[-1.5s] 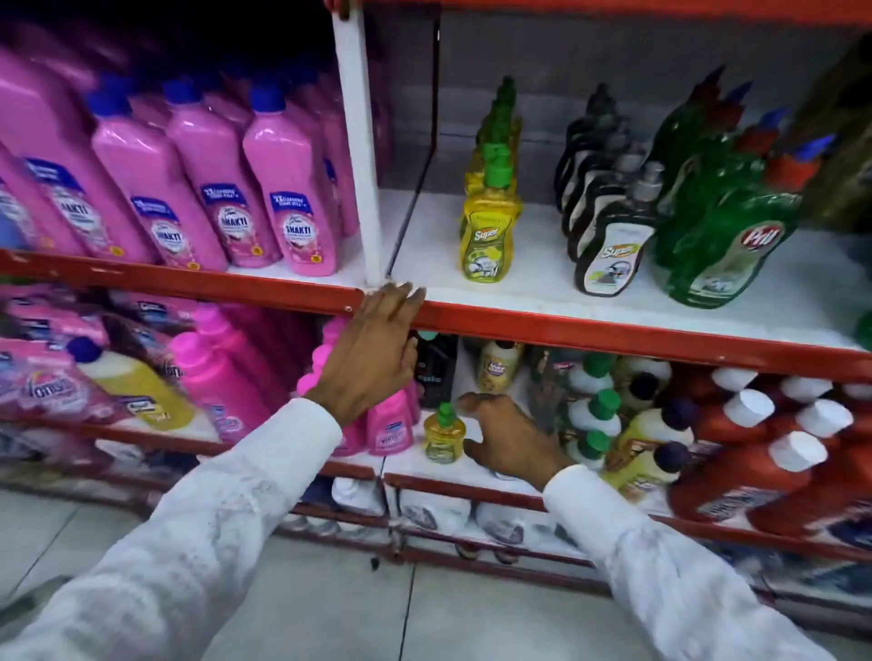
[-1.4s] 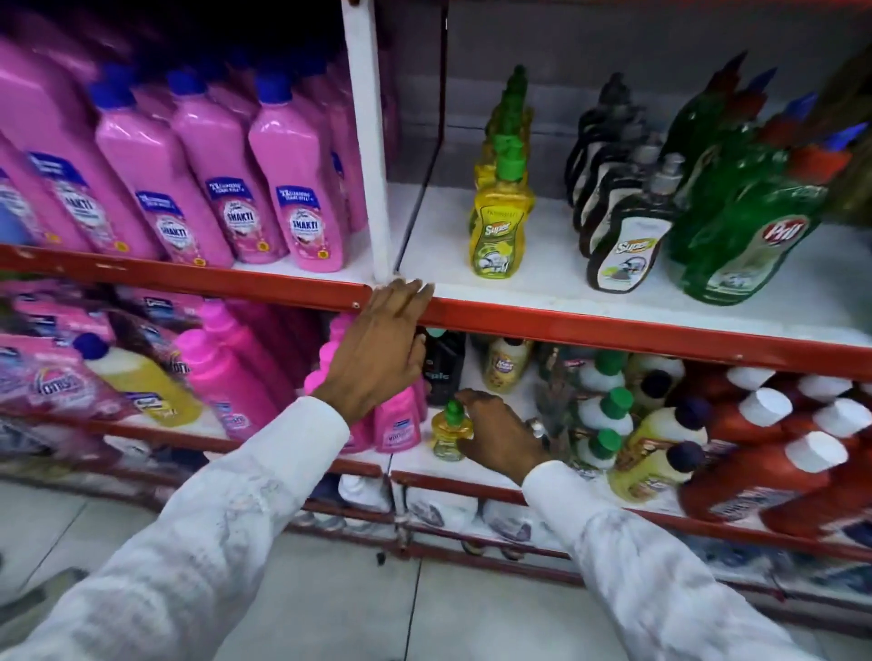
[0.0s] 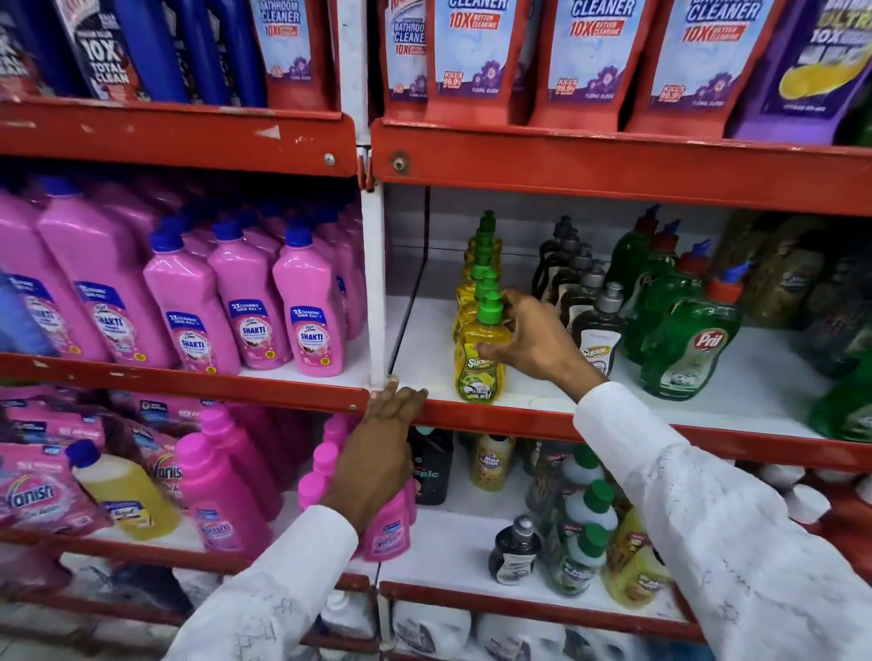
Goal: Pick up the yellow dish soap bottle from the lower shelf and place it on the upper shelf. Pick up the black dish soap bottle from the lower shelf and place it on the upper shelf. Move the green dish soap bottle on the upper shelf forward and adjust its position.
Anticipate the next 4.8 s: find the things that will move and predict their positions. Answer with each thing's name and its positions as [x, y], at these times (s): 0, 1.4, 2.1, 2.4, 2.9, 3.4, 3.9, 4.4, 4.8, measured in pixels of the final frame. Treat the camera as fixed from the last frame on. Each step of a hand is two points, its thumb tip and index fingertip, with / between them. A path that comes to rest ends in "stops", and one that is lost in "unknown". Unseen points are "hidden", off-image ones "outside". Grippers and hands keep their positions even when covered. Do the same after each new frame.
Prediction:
black dish soap bottle with grey cap: [515, 552] [525, 551] [620, 364] [605, 372] stops
green Pril dish soap bottle: [846, 402] [846, 402] [846, 402] [846, 402] [846, 402] outside [787, 370] [704, 368] [697, 365]
left hand: [393, 444]/[426, 387] [502, 449]/[518, 406] [516, 437]/[527, 407] [518, 439]/[525, 406] [653, 468]/[662, 423] [657, 465]/[658, 438] [663, 454]/[665, 428] [676, 447]/[669, 425] [687, 411]/[673, 374]
right hand: [473, 351]/[486, 307] [537, 566]/[520, 528] [620, 357]/[624, 313] [606, 366]/[607, 316] [726, 400]/[750, 374] [839, 386]/outside [761, 381]/[816, 366] [686, 376]/[732, 368] [721, 425]/[720, 384]

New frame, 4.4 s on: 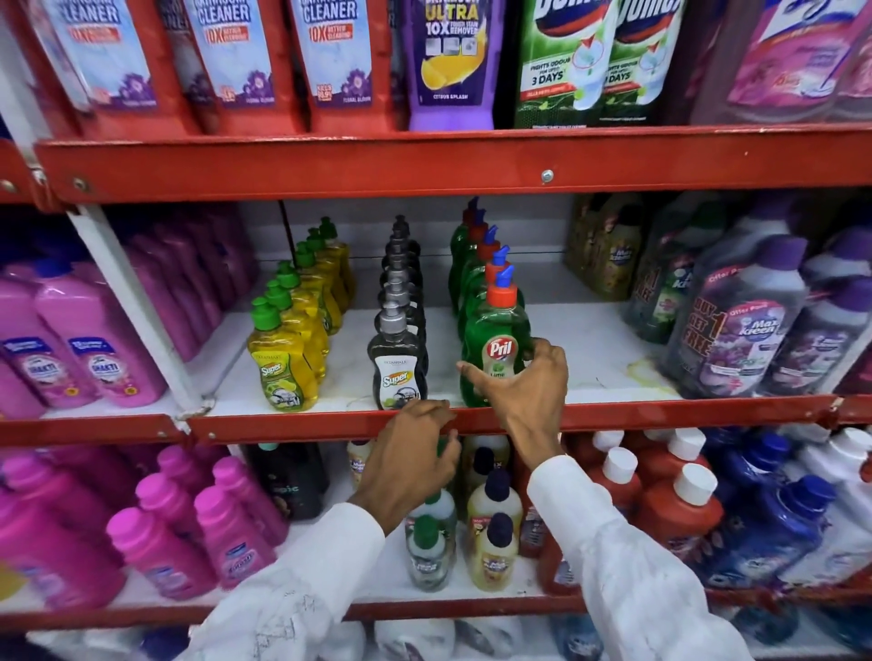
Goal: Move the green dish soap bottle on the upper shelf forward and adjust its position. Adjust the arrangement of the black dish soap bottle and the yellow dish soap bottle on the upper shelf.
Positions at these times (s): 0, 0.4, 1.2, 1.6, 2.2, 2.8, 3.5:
left hand: [456, 430]/[458, 410] [477, 393]/[467, 359] [475, 393]/[470, 364] [384, 402]/[367, 362] [395, 397]/[389, 368] [243, 398]/[228, 370] [265, 397]/[260, 368]
right hand: [461, 359]/[520, 346] [513, 402]/[519, 362] [531, 383]/[548, 348] [425, 394]/[423, 353] [426, 396]/[422, 365] [321, 394]/[320, 364] [306, 392]/[302, 375]

